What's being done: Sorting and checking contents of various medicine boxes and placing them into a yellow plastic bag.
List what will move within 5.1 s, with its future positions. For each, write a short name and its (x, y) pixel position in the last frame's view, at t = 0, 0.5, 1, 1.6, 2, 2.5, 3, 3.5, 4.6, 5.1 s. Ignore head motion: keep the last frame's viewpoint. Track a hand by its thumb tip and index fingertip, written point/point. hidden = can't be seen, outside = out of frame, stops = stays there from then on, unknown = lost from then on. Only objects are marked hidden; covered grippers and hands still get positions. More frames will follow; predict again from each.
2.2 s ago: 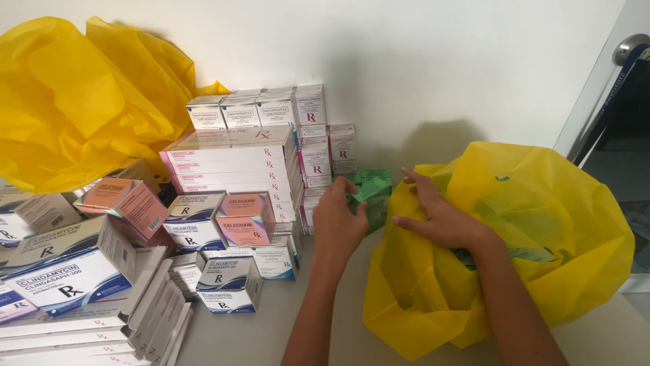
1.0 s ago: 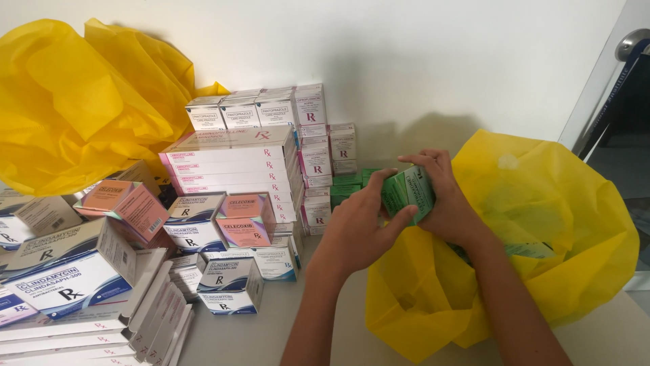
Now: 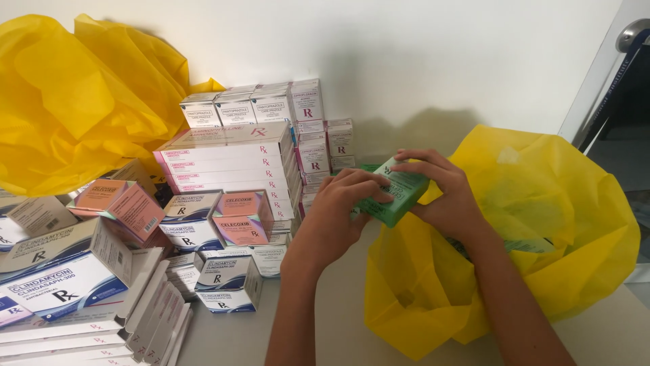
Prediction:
green ceftriaxone box: (394, 191) (380, 191) (396, 181) (400, 188) (410, 193) (413, 185) (401, 184) (423, 175) (431, 173) (382, 232)
white plastic vial tray: hidden hidden hidden hidden hidden hidden hidden (367, 183) (354, 176) (353, 177)
left hand: (374, 220)/(386, 201) (378, 197)/(368, 166) (402, 187)/(382, 170) (406, 194)/(394, 160) (383, 191)/(397, 165) (380, 197)/(404, 185) (378, 187)/(378, 180) (355, 174)/(363, 185) (337, 171)/(340, 173) (336, 171)/(337, 172)
right hand: (398, 201)/(393, 169) (390, 210)/(392, 168) (393, 210)/(403, 155) (400, 209)/(399, 158) (404, 213)/(402, 161) (408, 209)/(404, 157) (409, 210)/(405, 160) (429, 211)/(431, 138) (435, 203)/(443, 133) (387, 245)/(399, 199)

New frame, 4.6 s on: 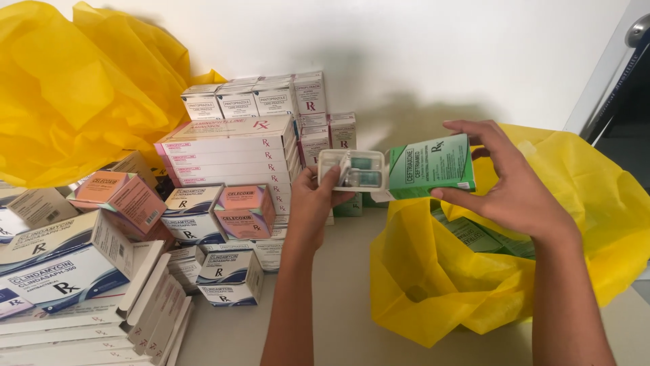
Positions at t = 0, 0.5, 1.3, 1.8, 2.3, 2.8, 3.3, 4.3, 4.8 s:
green ceftriaxone box: (430, 168) (379, 227) (347, 258) stops
white plastic vial tray: (351, 171) (351, 172) (374, 188) (372, 193) (391, 168) (390, 171) (391, 171) (395, 179) (395, 177)
folded paper leaflet: (343, 169) (343, 170) (389, 178) hidden hidden hidden (425, 187) (428, 183) (424, 179)
left hand: (335, 166)/(337, 168) (333, 166)/(334, 167) (359, 174)/(354, 180) (365, 171)/(361, 175) (381, 186)/(376, 170) (382, 192)/(382, 179) stops
right hand: (433, 198)/(442, 127) (385, 240)/(397, 194) (396, 184)/(398, 173) (401, 187)/(397, 195) (398, 183)/(388, 177) (399, 182)/(388, 174) (400, 187)/(390, 171) (402, 175)/(393, 167) (415, 166)/(397, 158)

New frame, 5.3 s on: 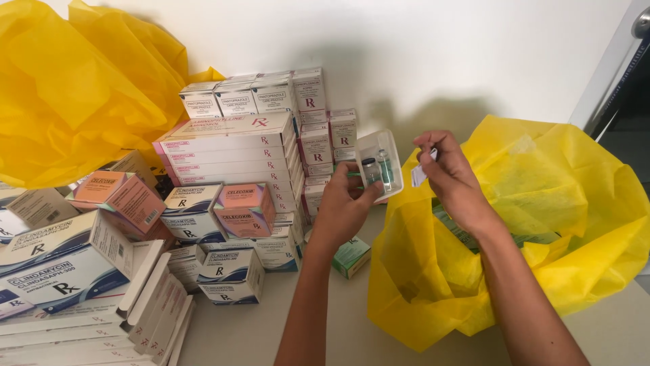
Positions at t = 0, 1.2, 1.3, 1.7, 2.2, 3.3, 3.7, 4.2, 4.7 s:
green ceftriaxone box: (351, 256) (351, 256) (351, 256) (351, 256) (342, 283) (364, 227) (377, 217) (379, 214) (385, 216)
white plastic vial tray: (380, 166) (364, 164) (362, 164) (296, 143) (308, 149) (326, 156) (346, 158) (356, 166) (380, 178)
folded paper leaflet: (420, 172) (370, 164) (364, 163) (298, 145) (312, 149) (326, 152) (352, 157) (364, 165) (386, 180)
left hand: (380, 184)/(367, 171) (366, 173)/(359, 160) (366, 173)/(358, 161) (309, 153)/(291, 142) (322, 156)/(301, 142) (326, 162)/(343, 145) (358, 165)/(358, 151) (372, 176)/(355, 157) (380, 195)/(367, 173)
right hand: (422, 161)/(418, 145) (384, 172)/(388, 162) (375, 176)/(378, 167) (332, 245)/(344, 236) (336, 274)/(321, 248) (359, 223)/(360, 188) (371, 213)/(389, 183) (376, 209)/(394, 179) (377, 212)/(394, 173)

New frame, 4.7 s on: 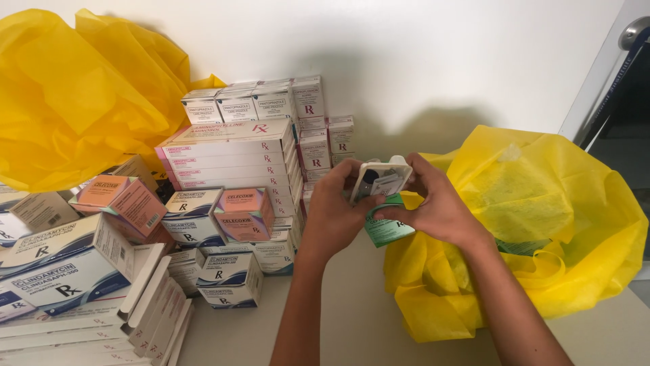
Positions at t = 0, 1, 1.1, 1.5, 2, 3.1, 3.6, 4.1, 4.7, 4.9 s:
green ceftriaxone box: (388, 217) (391, 209) (393, 206) (398, 200) (404, 197) (416, 205) (420, 206) (421, 205) stops
white plastic vial tray: (381, 181) (384, 169) (390, 168) hidden hidden hidden hidden hidden hidden hidden
folded paper leaflet: (387, 183) (391, 171) (397, 173) hidden hidden hidden hidden hidden hidden hidden
yellow plastic bag: (515, 234) (515, 234) (515, 234) (515, 234) (515, 234) (515, 234) (515, 234) (515, 234) (517, 223) (517, 219)
left hand: (381, 197)/(368, 176) (386, 180)/(372, 148) (384, 176)/(378, 152) (366, 162)/(364, 157) (387, 172)/(393, 167) (421, 177)/(413, 179) (432, 203)/(424, 181) (424, 219)/(422, 181) (422, 235)/(422, 176) (423, 233)/(422, 174)
right hand: (378, 214)/(394, 176) (386, 203)/(407, 167) (390, 198)/(411, 162) (396, 194)/(421, 148) (403, 190)/(430, 172) (438, 179)/(441, 171) (447, 177)/(450, 180) (442, 212)/(438, 182) (511, 189)/(530, 165) (528, 167)/(546, 134)

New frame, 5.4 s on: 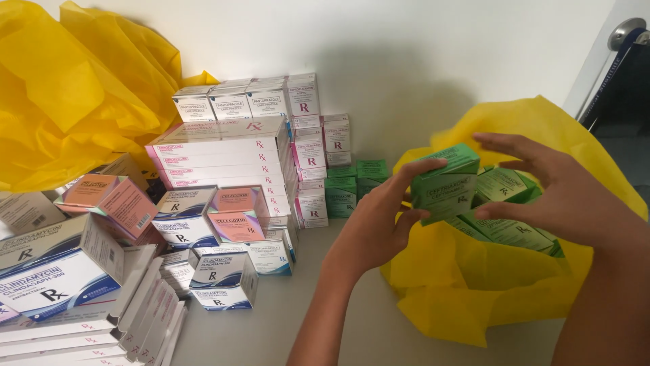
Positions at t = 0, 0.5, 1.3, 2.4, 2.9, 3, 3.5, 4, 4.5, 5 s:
green ceftriaxone box: (445, 184) (486, 194) (493, 196) (520, 129) (484, 206) (489, 210) (489, 179) (473, 173) hidden hidden
left hand: (420, 215)/(439, 159) (416, 261)/(420, 205) (440, 249)/(398, 266) (406, 256)/(396, 259) (395, 222)/(386, 228) (398, 217)/(386, 226) (410, 223)/(399, 233) (441, 240)/(427, 243) (364, 197)/(363, 181) (352, 227)/(348, 188)
right hand: (478, 211)/(478, 142) (492, 193)/(490, 170) (488, 185)/(504, 172) (525, 134)/(554, 101) (486, 190)/(498, 177) (495, 193)/(512, 185) (489, 183)/(502, 159) (462, 184)/(483, 163) (419, 180)/(417, 153) (372, 238)/(375, 233)

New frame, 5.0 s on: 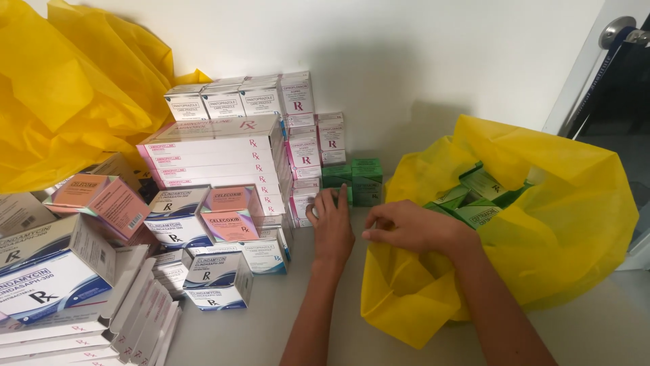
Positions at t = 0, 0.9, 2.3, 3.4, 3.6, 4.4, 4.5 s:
green ceftriaxone box: (337, 193) (376, 173) (390, 180) (421, 162) (419, 167) (411, 172) (409, 171)
left hand: (346, 224)/(343, 185) (386, 171)/(364, 155) (384, 180)/(369, 153) (367, 168)/(378, 160) (370, 168)/(375, 168) (375, 180)/(368, 180) (374, 177)/(365, 180)
right hand: (367, 236)/(370, 230) (370, 211)/(377, 140) (391, 207)/(371, 141) (406, 195)/(417, 124) (406, 197)/(409, 135) (399, 205)/(397, 142) (398, 206)/(395, 142)

